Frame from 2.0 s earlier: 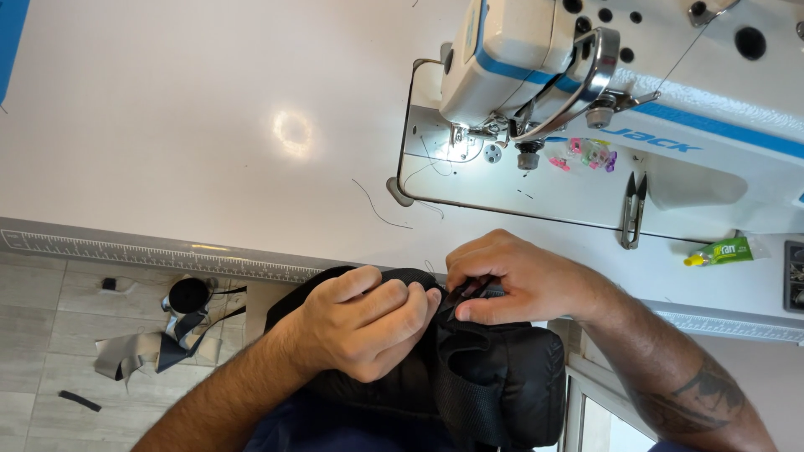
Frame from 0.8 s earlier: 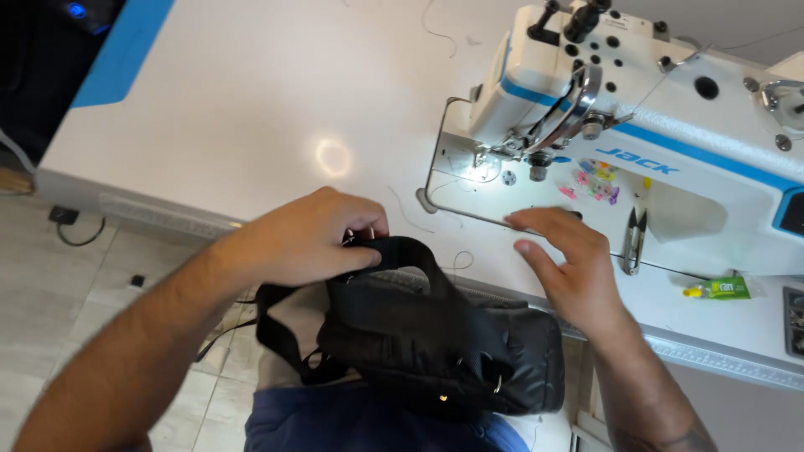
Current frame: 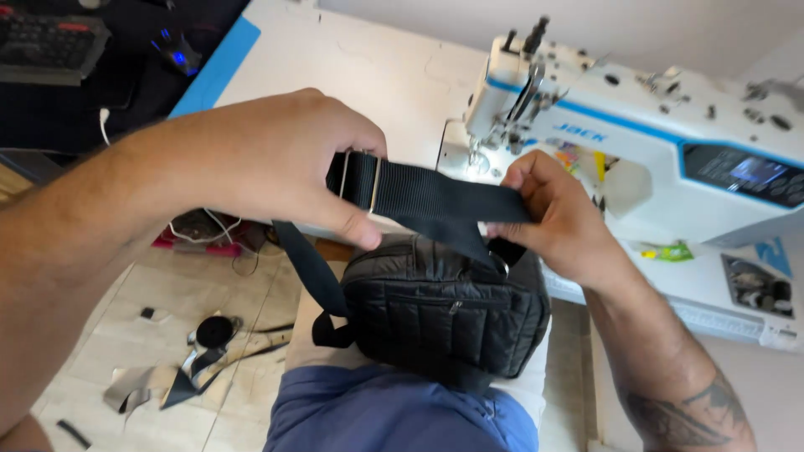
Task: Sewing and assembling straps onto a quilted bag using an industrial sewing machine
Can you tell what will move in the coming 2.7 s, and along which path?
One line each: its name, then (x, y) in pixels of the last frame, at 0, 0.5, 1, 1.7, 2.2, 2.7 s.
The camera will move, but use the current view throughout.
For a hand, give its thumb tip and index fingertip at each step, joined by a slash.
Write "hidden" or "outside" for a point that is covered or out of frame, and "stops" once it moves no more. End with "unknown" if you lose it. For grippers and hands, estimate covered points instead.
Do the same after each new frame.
black quilted bag with straps: (442, 311) (416, 310) (416, 307) (375, 270) (362, 277) (374, 289)
left hand: (373, 243)/(381, 165) (408, 178)/(403, 111) (305, 151)/(309, 156) unknown
right hand: (486, 231)/(510, 195) (417, 217)/(428, 109) (473, 195)/(471, 170) (520, 55)/outside (507, 164)/(515, 146) (524, 265)/(528, 245)

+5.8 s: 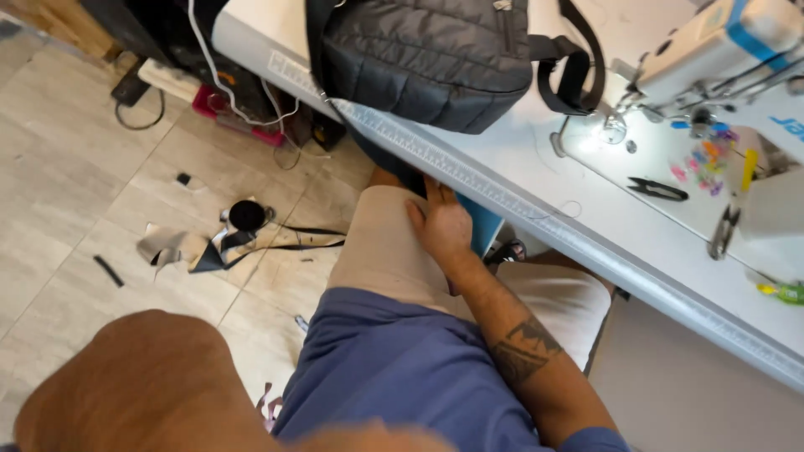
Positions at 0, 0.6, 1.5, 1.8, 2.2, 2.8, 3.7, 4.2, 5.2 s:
black quilted bag with straps: (425, 60) (458, 50) (436, 65) (442, 59) (443, 58) (440, 50) (448, 31) stops
right hand: (409, 204)/(428, 176) (433, 210)/(436, 187) (571, 281)/(569, 274) (609, 309)/(600, 284) (615, 237)/(630, 204) (420, 199)/(391, 157) (391, 81)/(376, 80) (409, 100)/(412, 62) (405, 90)/(408, 68)

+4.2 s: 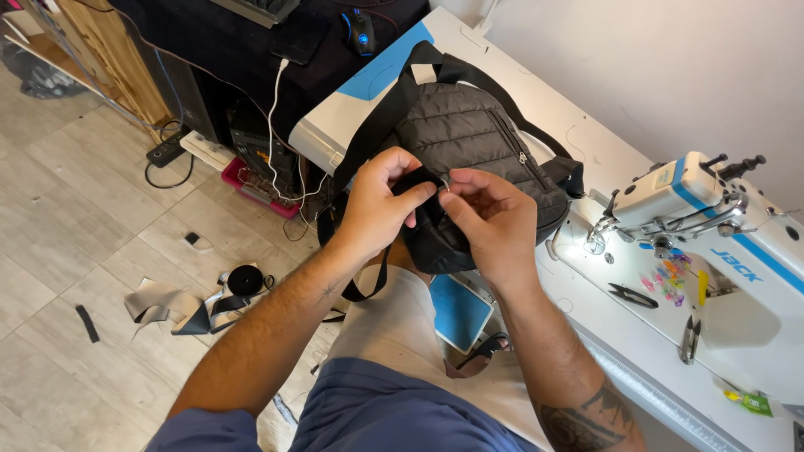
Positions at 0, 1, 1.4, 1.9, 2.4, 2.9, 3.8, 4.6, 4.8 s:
black quilted bag with straps: (472, 157) (471, 157) (472, 153) (462, 164) (456, 168) (454, 181) (476, 174) stops
left hand: (434, 186)/(429, 175) (433, 186)/(439, 169) (454, 204)/(443, 179) (449, 201)/(434, 174) (320, 205)/(305, 195) (302, 214)/(328, 201) (339, 206)/(360, 192) (353, 208)/(371, 204) (361, 209)/(382, 204)
right hand: (449, 197)/(454, 173) (444, 190)/(446, 174) (445, 188)/(445, 165) (491, 155)/(481, 149) (515, 130)/(484, 123) (514, 118)/(492, 96) (357, 212)/(374, 203) (361, 215)/(382, 223) (370, 217)/(392, 225)

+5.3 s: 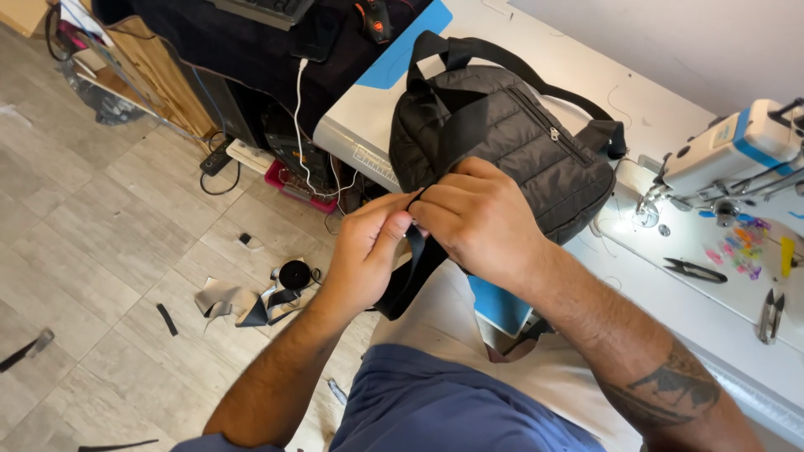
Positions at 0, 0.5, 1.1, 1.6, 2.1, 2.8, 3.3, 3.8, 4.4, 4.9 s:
black quilted bag with straps: (505, 151) (524, 148) (538, 161) (536, 164) (536, 164) (538, 168) (538, 167) (543, 167) (567, 180) (611, 256)
left hand: (408, 209)/(430, 212) (402, 216)/(419, 193) (440, 243)/(441, 204) (454, 259)/(443, 213) (427, 237)/(419, 196) (435, 232)/(424, 200) (437, 229)/(427, 201) (452, 247)/(440, 222) (485, 271)/(496, 253) (541, 189)/(617, 118)
right hand: (408, 213)/(423, 220) (439, 218)/(450, 211) (449, 252)/(447, 258) (457, 263)/(458, 266) (461, 268)/(462, 269) (450, 275)/(472, 232) (441, 278)/(456, 246) (469, 247)/(472, 243) (529, 260)/(516, 245) outside

